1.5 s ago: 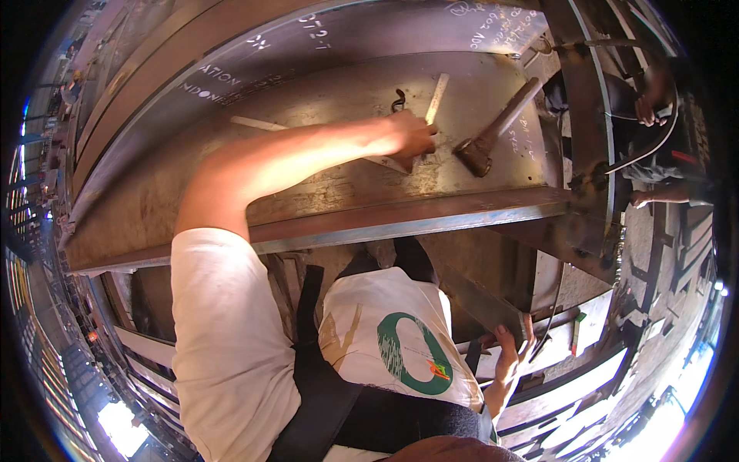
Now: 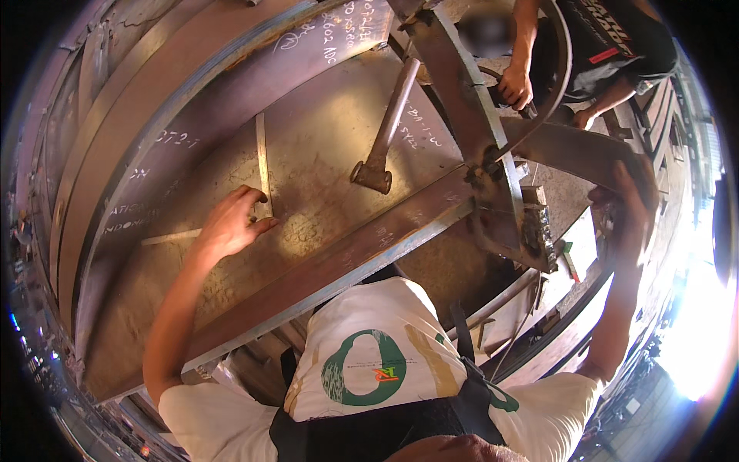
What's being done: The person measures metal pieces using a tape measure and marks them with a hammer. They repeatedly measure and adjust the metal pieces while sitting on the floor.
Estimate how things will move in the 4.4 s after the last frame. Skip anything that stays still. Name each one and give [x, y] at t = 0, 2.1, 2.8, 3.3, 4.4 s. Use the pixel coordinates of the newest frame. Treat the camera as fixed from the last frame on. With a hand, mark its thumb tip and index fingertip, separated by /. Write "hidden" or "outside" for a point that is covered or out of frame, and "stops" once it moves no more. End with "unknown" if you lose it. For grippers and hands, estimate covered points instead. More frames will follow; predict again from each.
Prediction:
yellow tape measure: hidden [184, 341] [186, 347] [186, 352] [184, 356]
flat dark steel plate: [572, 151] [487, 155] [483, 153] [481, 154] [473, 155]
left hand: [271, 220]/[261, 198] [191, 351]/[187, 310] [189, 360]/[187, 319] [188, 366]/[182, 322] [183, 369]/[179, 325]
right hand: [620, 173]/[606, 163] [561, 150]/[546, 112] [560, 152]/[545, 121] [560, 155]/[542, 119] [546, 152]/[524, 118]

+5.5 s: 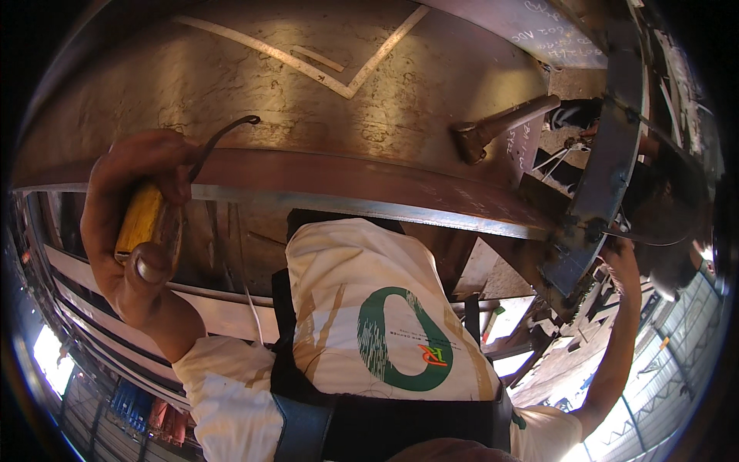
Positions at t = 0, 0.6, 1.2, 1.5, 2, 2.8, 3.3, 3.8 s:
yellow tape measure: [148, 219] [139, 230] [140, 242] [139, 238] [138, 228] [136, 239] [134, 234] [132, 230]
left hand: [150, 269]/[163, 144] [142, 272]/[158, 150] [137, 290]/[150, 156] [148, 279]/[154, 154] [145, 273]/[156, 145] [147, 275]/[150, 153] [165, 271]/[159, 151] [146, 265]/[154, 147]

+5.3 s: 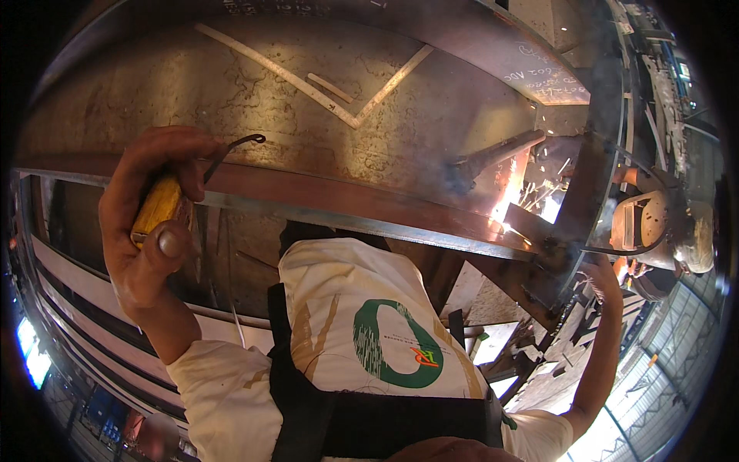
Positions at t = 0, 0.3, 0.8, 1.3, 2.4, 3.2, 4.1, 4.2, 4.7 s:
yellow tape measure: [162, 206] [161, 204] [158, 203] [155, 201] [144, 217] [133, 318] [298, 266] [294, 255] hidden
left hand: [177, 241]/[194, 139] [174, 237]/[191, 136] [170, 233]/[184, 133] [164, 230]/[186, 127] [131, 240]/[154, 132] [111, 341]/[132, 276] [328, 271]/[324, 260] [323, 257]/[317, 247] [297, 225]/[286, 225]
right hand: [577, 263]/[578, 244] [578, 263]/[580, 236] [577, 262]/[578, 242] [577, 264]/[579, 238] [579, 262]/[578, 259] [427, 332]/[421, 332] [339, 318]/[341, 313] [340, 321]/[341, 317] [363, 347]/[361, 342]

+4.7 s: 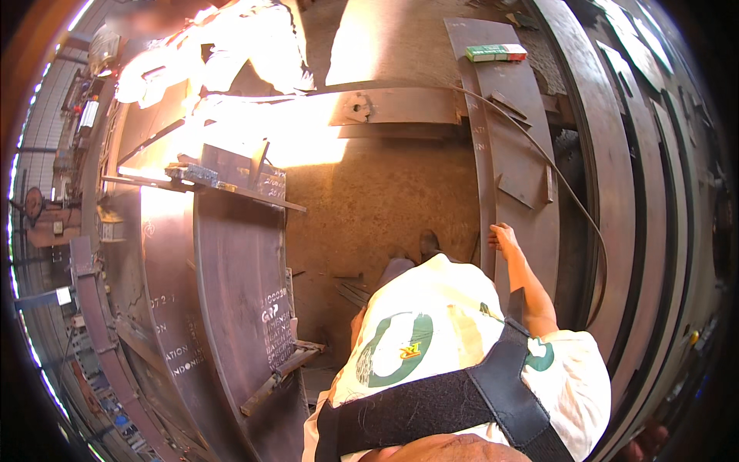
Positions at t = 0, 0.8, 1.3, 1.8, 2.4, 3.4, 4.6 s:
yellow tape measure: hidden hidden hidden hidden [353, 284] [406, 221] [331, 161]
left hand: [360, 306]/[367, 314] [345, 296]/[346, 301] [363, 306]/[363, 306] [369, 295]/[370, 292] [344, 272]/[348, 270] [413, 222]/[414, 223] [313, 169]/[313, 155]
right hand: [490, 226]/[490, 227] [461, 256]/[466, 253] [466, 244]/[467, 245] [477, 236]/[476, 236] [419, 218]/[422, 210] [473, 175]/[473, 177] [341, 164]/[321, 159]

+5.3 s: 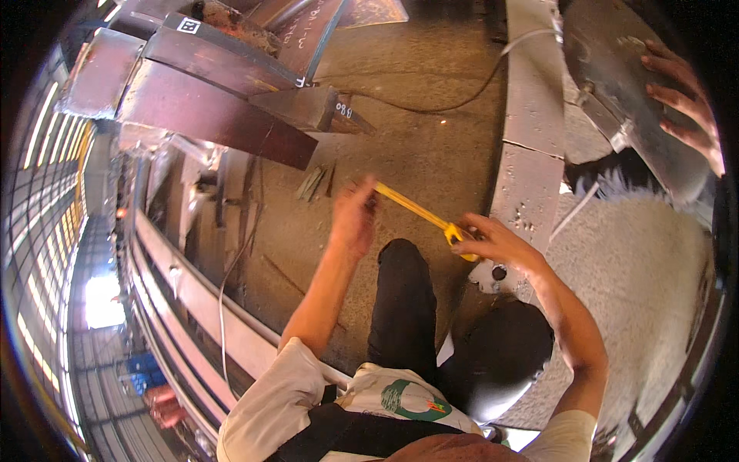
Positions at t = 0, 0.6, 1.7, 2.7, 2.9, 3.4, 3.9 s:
yellow tape measure: [461, 241] [462, 197] [407, 149] [400, 152] [396, 151] [398, 155] [383, 154]
left hand: [370, 181]/[372, 184] [374, 230]/[369, 222] [399, 250]/[379, 237] [398, 243]/[380, 232] stops
right hand: [454, 248]/[460, 233] [468, 195]/[456, 188] [409, 148]/[394, 144] [402, 151]/[388, 144] [398, 148]/[385, 148] [397, 152]/[386, 153] [386, 152]/[375, 151]

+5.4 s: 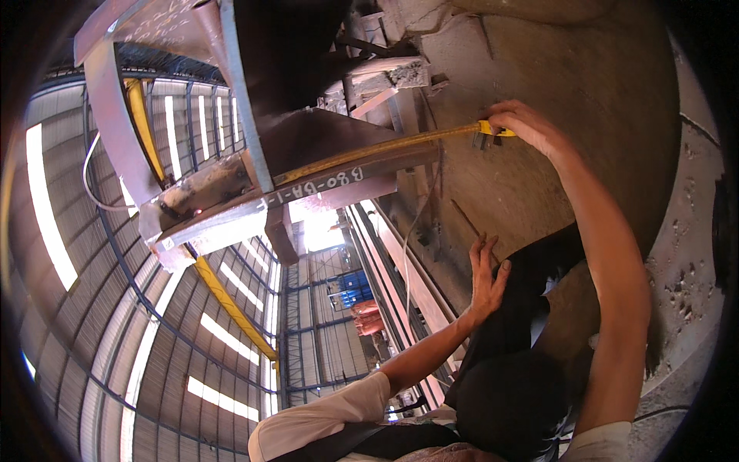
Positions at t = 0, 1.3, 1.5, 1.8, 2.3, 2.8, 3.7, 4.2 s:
yellow tape measure: [498, 128] [502, 131] [521, 140] [553, 233] [682, 270] [689, 269] [700, 268] hidden
small steel block: hidden hidden hidden hidden hidden [409, 392] [456, 377] [466, 370]
left hand: [507, 261]/[494, 238] [507, 261]/[492, 237] [509, 261]/[492, 236] [517, 266]/[499, 240] [522, 271]/[496, 250] [473, 328]/[461, 318] [465, 377]/[457, 381] [470, 359]/[475, 367]
right hand: [493, 125]/[488, 123] [499, 130]/[490, 124] [517, 131]/[508, 136] [568, 208]/[552, 198] [669, 282]/[688, 259] [699, 235]/[709, 204] [690, 214]/[696, 170] unknown

